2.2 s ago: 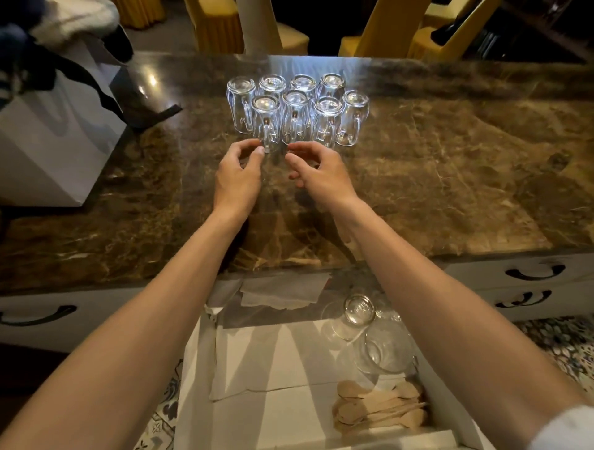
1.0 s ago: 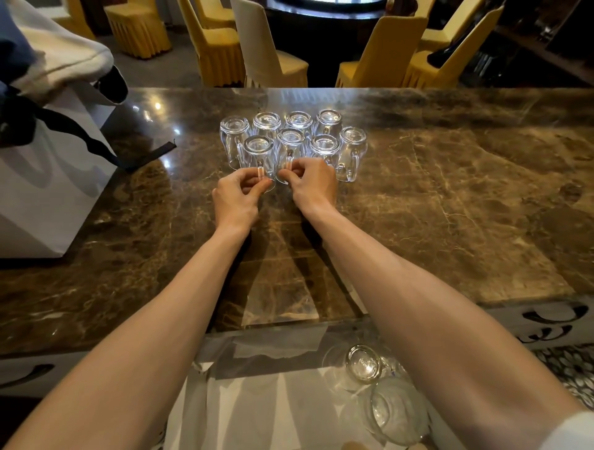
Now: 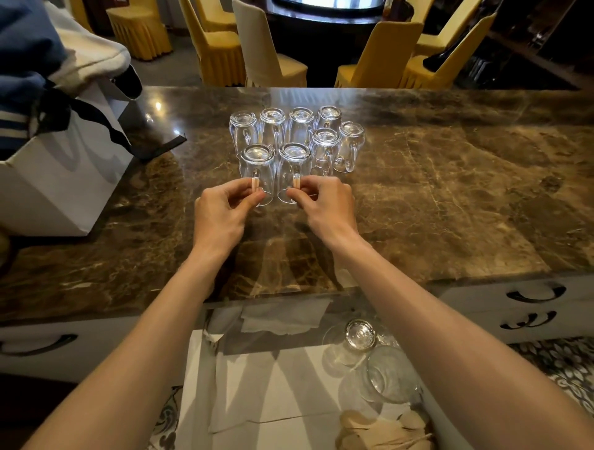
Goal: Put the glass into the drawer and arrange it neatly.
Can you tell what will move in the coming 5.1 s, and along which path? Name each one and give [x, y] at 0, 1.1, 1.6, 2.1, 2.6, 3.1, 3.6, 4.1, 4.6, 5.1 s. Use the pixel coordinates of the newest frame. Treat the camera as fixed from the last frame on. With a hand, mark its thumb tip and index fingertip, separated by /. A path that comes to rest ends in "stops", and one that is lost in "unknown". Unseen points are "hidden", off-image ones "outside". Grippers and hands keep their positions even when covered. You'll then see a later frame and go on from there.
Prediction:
small clear glass mug: [257, 172] [237, 257] [235, 339] [237, 371] [243, 356] [244, 349] [234, 334] [231, 335] [231, 335] [239, 336]
small clear glass mug: [293, 171] [291, 255] [291, 319] [285, 356] [280, 353] [279, 344] [266, 338] stops
left hand: [266, 191]/[259, 171] [242, 298]/[239, 267] [233, 408]/[233, 363] [243, 418]/[239, 390] [253, 386]/[251, 373] [257, 376]/[251, 371] [248, 359]/[243, 357] [244, 354]/[241, 351] [244, 350]/[243, 347] [264, 359]/[255, 341]
right hand: [287, 189]/[289, 191] [296, 292]/[294, 284] [299, 368]/[300, 356] [290, 399]/[294, 397] [277, 395]/[284, 397] [270, 382]/[274, 379] [262, 375]/[261, 374] [256, 370]/[259, 375] [255, 370]/[256, 373] [262, 380]/[267, 361]

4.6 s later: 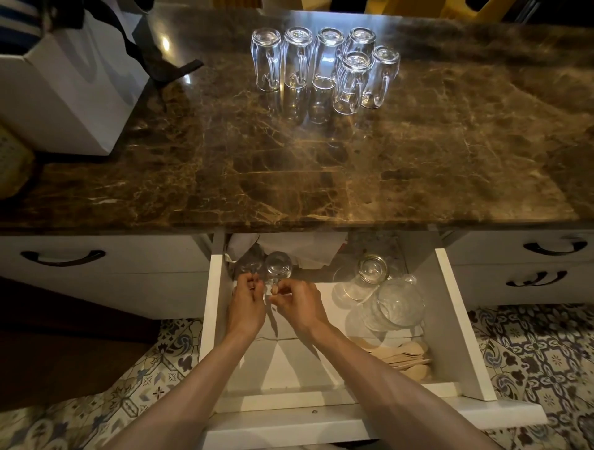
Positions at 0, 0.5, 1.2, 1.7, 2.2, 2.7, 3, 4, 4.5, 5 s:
small clear glass mug: [352, 83] [352, 83] [352, 83] [352, 83] [352, 83] [351, 81] [352, 80] [347, 78] [331, 102] [319, 171]
small clear glass mug: [381, 77] [381, 77] [381, 77] [381, 77] [381, 77] [382, 75] [382, 75] [387, 71] [379, 103] [370, 172]
left hand: [260, 279]/[259, 277] [281, 283]/[271, 270] [336, 135]/[345, 122] [356, 103]/[357, 91] [363, 103]/[354, 92] [367, 100]/[357, 88] [365, 99]/[357, 89] [356, 103]/[353, 95] [337, 137]/[338, 118] [317, 221]/[324, 200]
right hand: [270, 297]/[271, 299] [277, 303]/[282, 290] [346, 160]/[346, 152] [377, 103]/[380, 95] [382, 92]/[390, 85] [374, 91]/[378, 90] [375, 92]/[375, 93] [379, 95]/[379, 100] [376, 139]/[373, 136] [370, 221]/[366, 217]

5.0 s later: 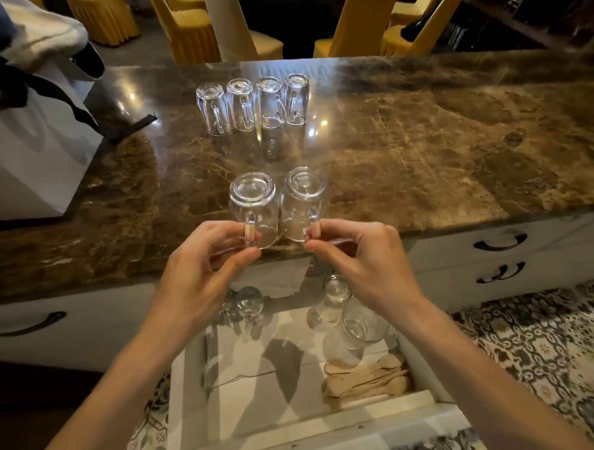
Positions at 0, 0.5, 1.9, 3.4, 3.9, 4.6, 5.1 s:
small clear glass mug: [254, 209] [252, 276] [275, 295] [280, 298] stops
small clear glass mug: [303, 203] [299, 275] [305, 295] [304, 282] stops
left hand: [257, 255]/[262, 234] [253, 328]/[259, 312] [283, 323]/[283, 321] [290, 326]/[290, 318] [270, 285]/[274, 271] [214, 154]/[213, 144] [207, 119]/[201, 115]
right hand: [308, 248]/[305, 244] [299, 325]/[295, 311] [300, 319]/[300, 322] [294, 309]/[294, 306] [276, 301]/[272, 296] [249, 152]/[244, 145] [247, 119]/[250, 116]

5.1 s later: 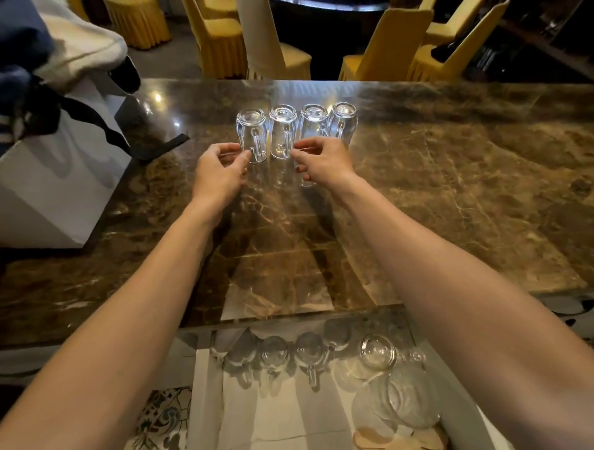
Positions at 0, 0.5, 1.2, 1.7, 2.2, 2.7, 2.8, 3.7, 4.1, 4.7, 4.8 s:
small clear glass mug: [252, 135] [252, 135] [252, 134] [251, 137] [251, 155] [244, 210] [239, 227] [206, 405] [223, 448] [249, 418] [250, 414]
small clear glass mug: [283, 131] [283, 131] [283, 129] [286, 134] [295, 155] [301, 199] [299, 217] [274, 394] [284, 425] [289, 406] [288, 405]
left hand: [248, 150]/[241, 145] [263, 148]/[252, 142] [266, 149]/[263, 141] [261, 155]/[261, 144] [258, 180]/[249, 156] [241, 258]/[236, 224] [235, 281]/[231, 244] outside outside outside outside
right hand: [292, 153]/[294, 148] [280, 144]/[287, 147] [283, 141]/[287, 146] [287, 147]/[292, 156] [304, 176]/[306, 181] [315, 238]/[314, 236] [313, 258]/[312, 254] outside outside outside [298, 448]/outside

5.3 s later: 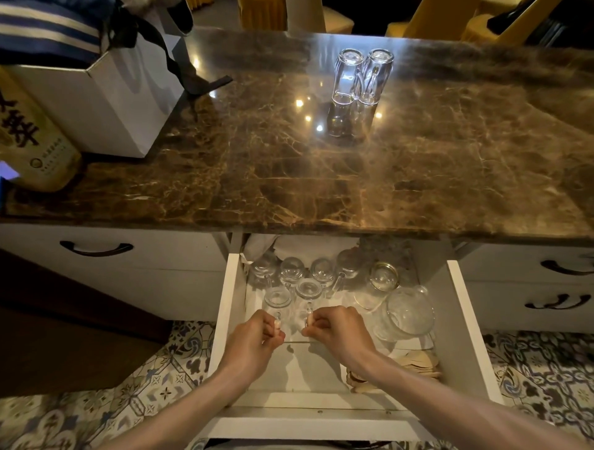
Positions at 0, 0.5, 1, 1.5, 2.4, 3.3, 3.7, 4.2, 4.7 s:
left hand: [282, 333]/[279, 327] [276, 331]/[274, 324] [282, 320]/[275, 330] [280, 321]/[275, 329] [312, 247]/[318, 236] [349, 98]/[347, 93] [356, 88]/[354, 84] [363, 84]/[358, 81] [367, 80]/[357, 77]
right hand: [300, 330]/[309, 335] [298, 332]/[302, 334] [298, 333]/[301, 334] [299, 333]/[304, 335] [328, 262]/[328, 249] [380, 100]/[383, 98] [377, 81]/[380, 83] [365, 84]/[366, 87] [367, 83]/[365, 87]

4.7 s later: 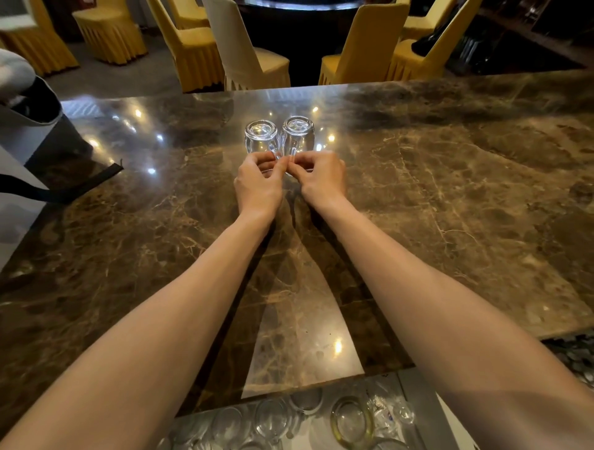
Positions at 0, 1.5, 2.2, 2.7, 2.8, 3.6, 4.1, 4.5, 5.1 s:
small clear glass mug: [263, 145] [239, 184] [225, 260] [201, 399] [196, 438] outside outside outside outside
small clear glass mug: [298, 141] [289, 176] [303, 254] [310, 385] [307, 424] outside outside outside outside
left hand: [285, 157]/[273, 152] [249, 214]/[241, 196] [233, 337]/[216, 315] outside outside outside outside outside outside
right hand: [285, 160]/[285, 162] [276, 218]/[273, 209] [282, 343]/[275, 335] outside outside outside outside outside outside

